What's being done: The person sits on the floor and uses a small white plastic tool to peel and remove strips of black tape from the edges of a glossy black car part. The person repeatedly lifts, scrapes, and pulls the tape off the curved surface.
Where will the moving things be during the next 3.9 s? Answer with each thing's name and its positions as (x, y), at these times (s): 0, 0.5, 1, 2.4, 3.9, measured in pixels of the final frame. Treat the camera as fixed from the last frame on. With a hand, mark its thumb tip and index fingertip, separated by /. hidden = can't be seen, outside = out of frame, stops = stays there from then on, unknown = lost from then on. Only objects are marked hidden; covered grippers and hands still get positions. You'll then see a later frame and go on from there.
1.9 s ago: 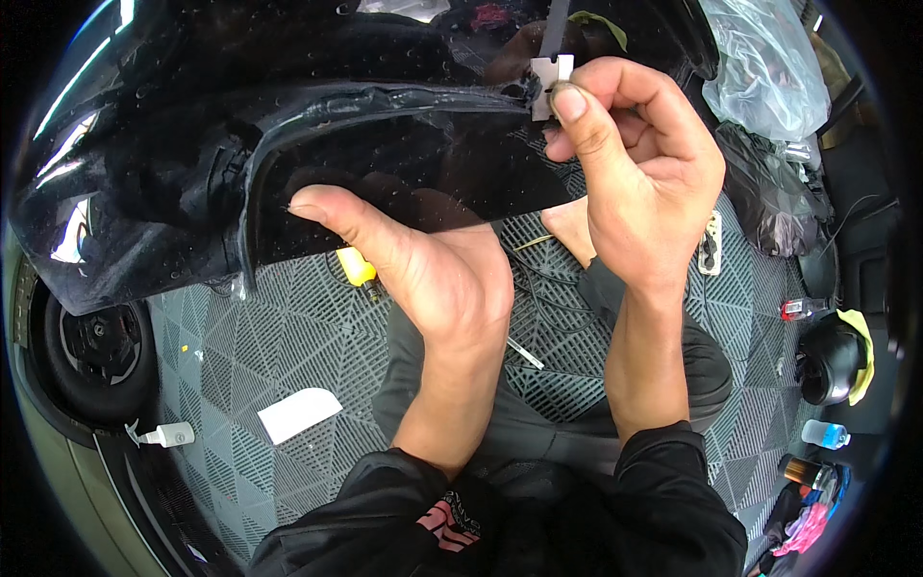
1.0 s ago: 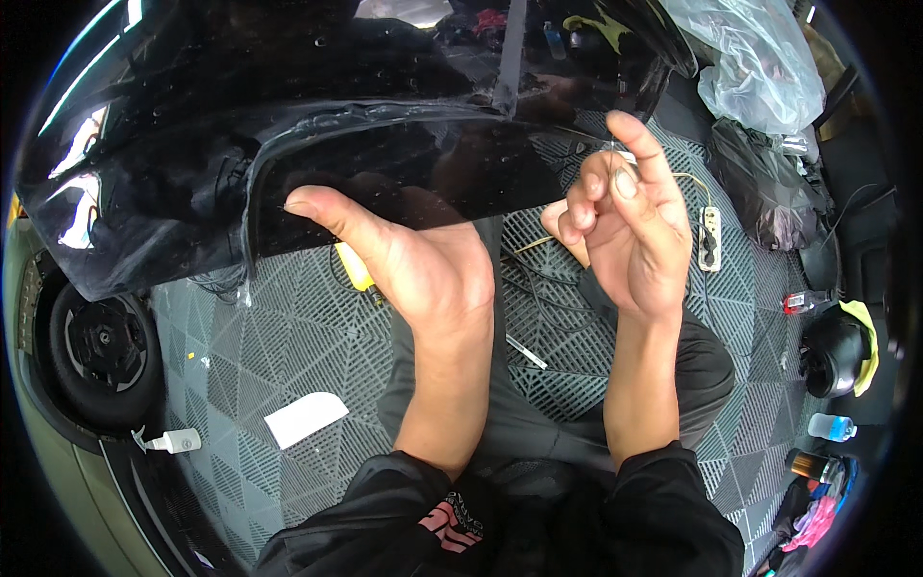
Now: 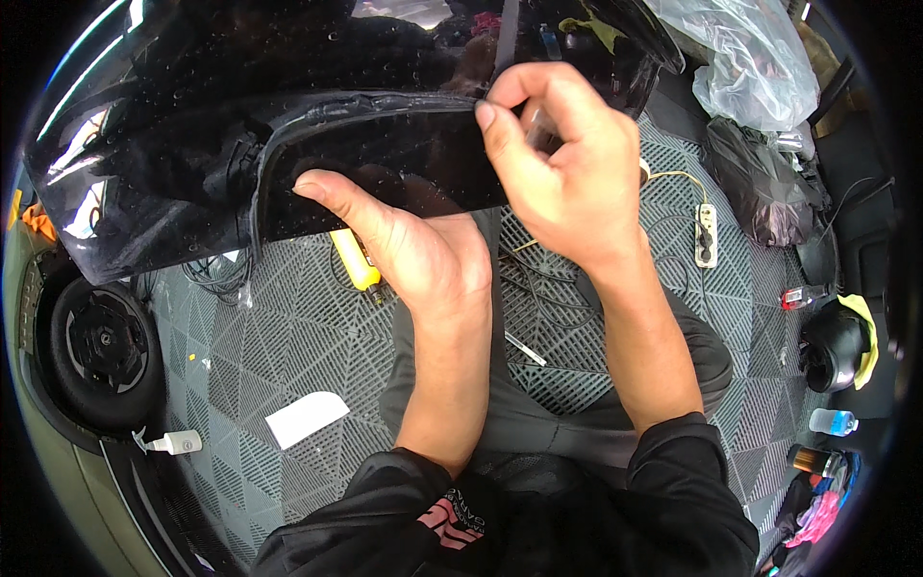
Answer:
glossy black car panel: (346, 104) (338, 98) (331, 137) hidden (336, 186)
small razor blade scraper: (542, 127) (556, 229) (556, 192) (493, 152) (491, 133)
long curved black tape strip: (339, 107) (331, 125) (332, 171) hidden (355, 226)
left hand: (295, 194)/(363, 121) (291, 203)/(342, 133) (293, 239)/(350, 159) unknown
right hand: (487, 115)/(501, 103) (521, 237)/(534, 214) (562, 196)/(554, 150) (502, 163)/(510, 134) (497, 145)/(508, 126)

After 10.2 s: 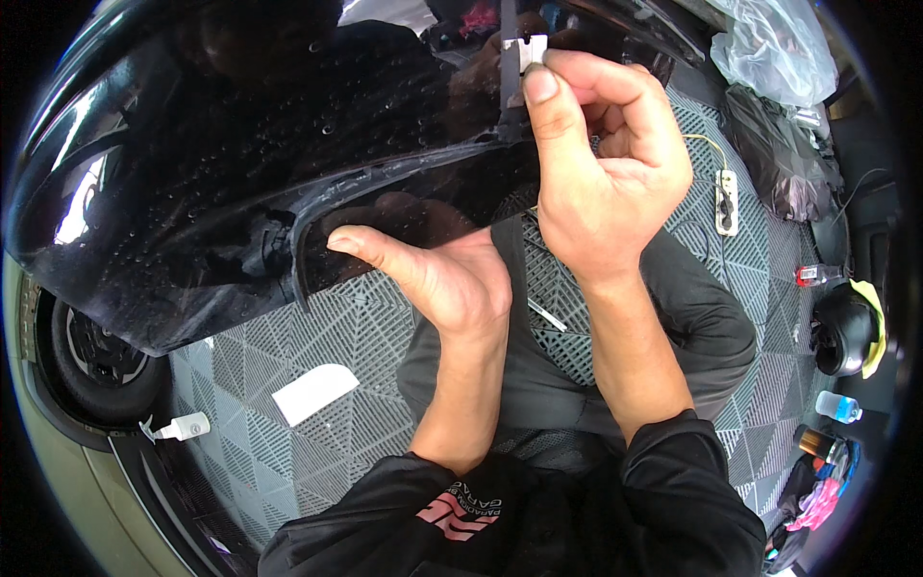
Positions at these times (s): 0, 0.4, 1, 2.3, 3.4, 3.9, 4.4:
glossy black car panel: (332, 136) (329, 136) (329, 136) (331, 135) (334, 134) (326, 131) (306, 127)
small razor blade scraper: (525, 68) (519, 78) (519, 77) (522, 74) (528, 66) (521, 89) (523, 194)
long curved black tape strip: (361, 177) (358, 178) (358, 178) (360, 177) (364, 174) (353, 176) (329, 168)
left hand: (323, 249)/(372, 149) (324, 250)/(373, 152) (322, 253)/(372, 151) (324, 248)/(373, 149) (327, 248)/(377, 147) (320, 246)/(370, 150) (294, 241)/(346, 161)
right hand: (532, 76)/(546, 69) (526, 89)/(539, 77) (525, 88)/(539, 76) (526, 82)/(543, 74) (530, 76)/(546, 68) (532, 104)/(546, 88) (536, 204)/(546, 176)

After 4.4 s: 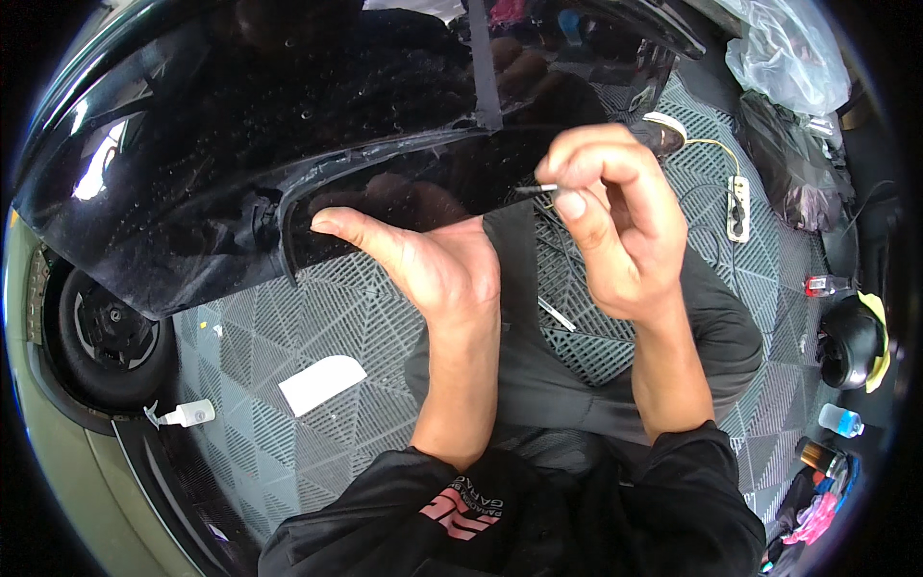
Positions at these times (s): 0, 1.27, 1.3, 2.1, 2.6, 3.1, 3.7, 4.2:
glossy black car panel: (325, 118) (320, 125) (318, 121) (303, 204) (315, 329) (328, 365) (325, 339) (337, 245)
small razor blade scraper: (538, 189) (602, 188) (604, 179) (568, 106) (488, 181) hidden hidden hidden
long curved black tape strip: (346, 159) (347, 120) (347, 116) (385, 192) (381, 281) (387, 305) (385, 279) (403, 217)
left hand: (310, 228)/(363, 153) (310, 211)/(374, 110) (311, 209)/(375, 110) (365, 241)/(394, 180) (344, 295)/(388, 241) (364, 282)/(412, 281) (306, 310)/(350, 263) (263, 331)/(311, 257)
right hand: (550, 200)/(560, 172) (601, 212)/(601, 185) (603, 201)/(603, 174) (605, 115)/(559, 81) (543, 162)/(485, 154) (540, 172)/(491, 160) (571, 135)/(516, 114) (621, 220)/(601, 190)

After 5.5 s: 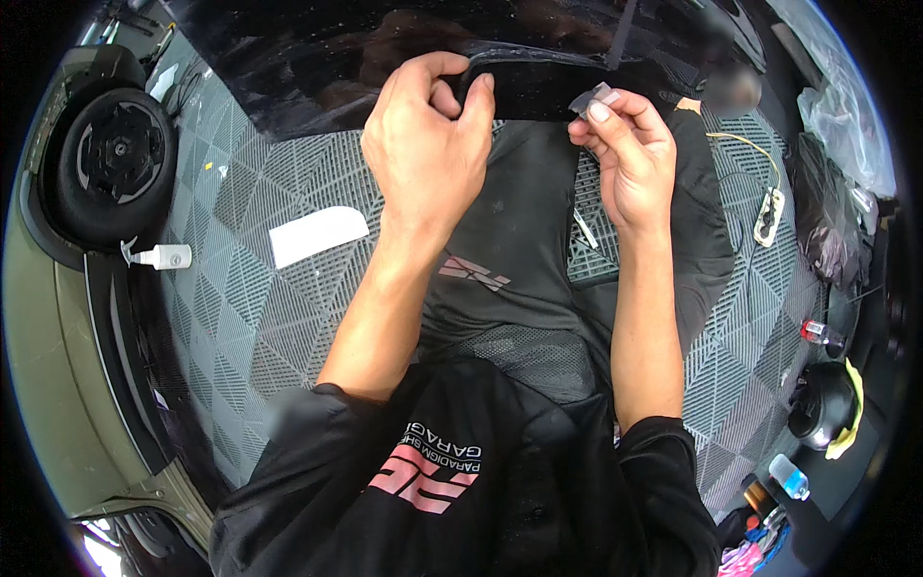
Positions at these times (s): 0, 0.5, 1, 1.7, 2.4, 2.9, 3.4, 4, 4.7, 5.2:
small razor blade scraper: (590, 101) (575, 99) (521, 130) (469, 135) (527, 90) (532, 87) (536, 84) (529, 89) (516, 91) (510, 92)
long curved black tape strip: (498, 53) (500, 59) (485, 61) (485, 61) (485, 61) (493, 64) (493, 67) (488, 73) (481, 77) (477, 79)
left hand: (482, 90)/(455, 73) (486, 95)/(462, 94) (486, 165)/(475, 130) (451, 147)/(453, 137) (486, 111)/(450, 90) (475, 94)/(460, 91) (464, 98)/(451, 90) (460, 110)/(451, 98) (453, 122)/(448, 107) (451, 130)/(449, 114)
right hand: (595, 108)/(596, 96) (583, 105)/(583, 95) (544, 140)/(540, 125) (500, 148)/(497, 132) (530, 100)/(535, 85) (537, 96)/(540, 81) (538, 93)/(547, 86) (530, 94)/(544, 93) (514, 100)/(528, 98) (511, 99)/(522, 95)

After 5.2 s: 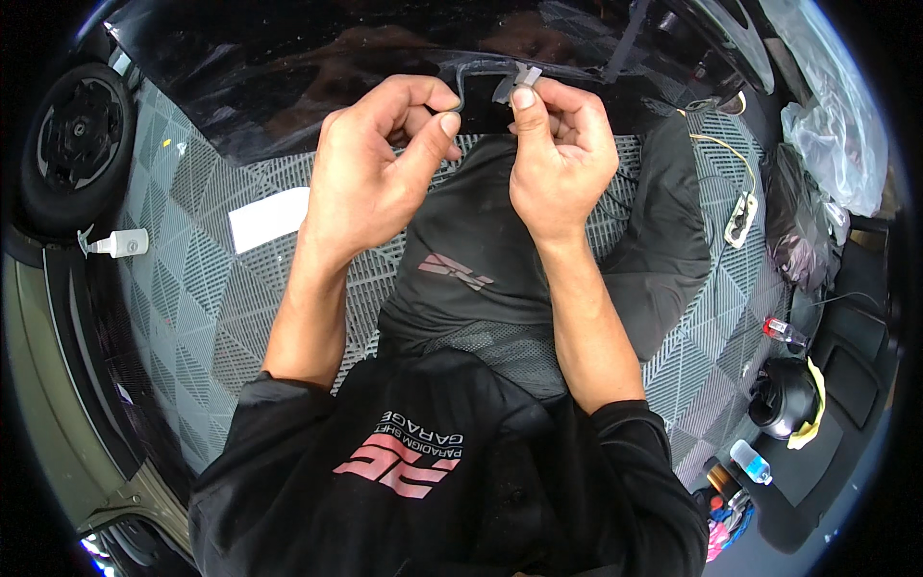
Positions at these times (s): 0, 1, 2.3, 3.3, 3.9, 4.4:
small razor blade scraper: (516, 84) (536, 87) (527, 78) (523, 85) (518, 84) (512, 84)
long curved black tape strip: (485, 66) (506, 64) (502, 56) stops
left hand: (451, 121)/(448, 102) (426, 103)/(421, 88) (229, 27)/(221, 35) (235, 36)/(228, 50) stops
right hand: (518, 92)/(529, 89) (540, 92)/(551, 88) (531, 85)/(541, 83) (527, 90)/(537, 88) (522, 87)/(531, 86) (516, 87)/(526, 87)

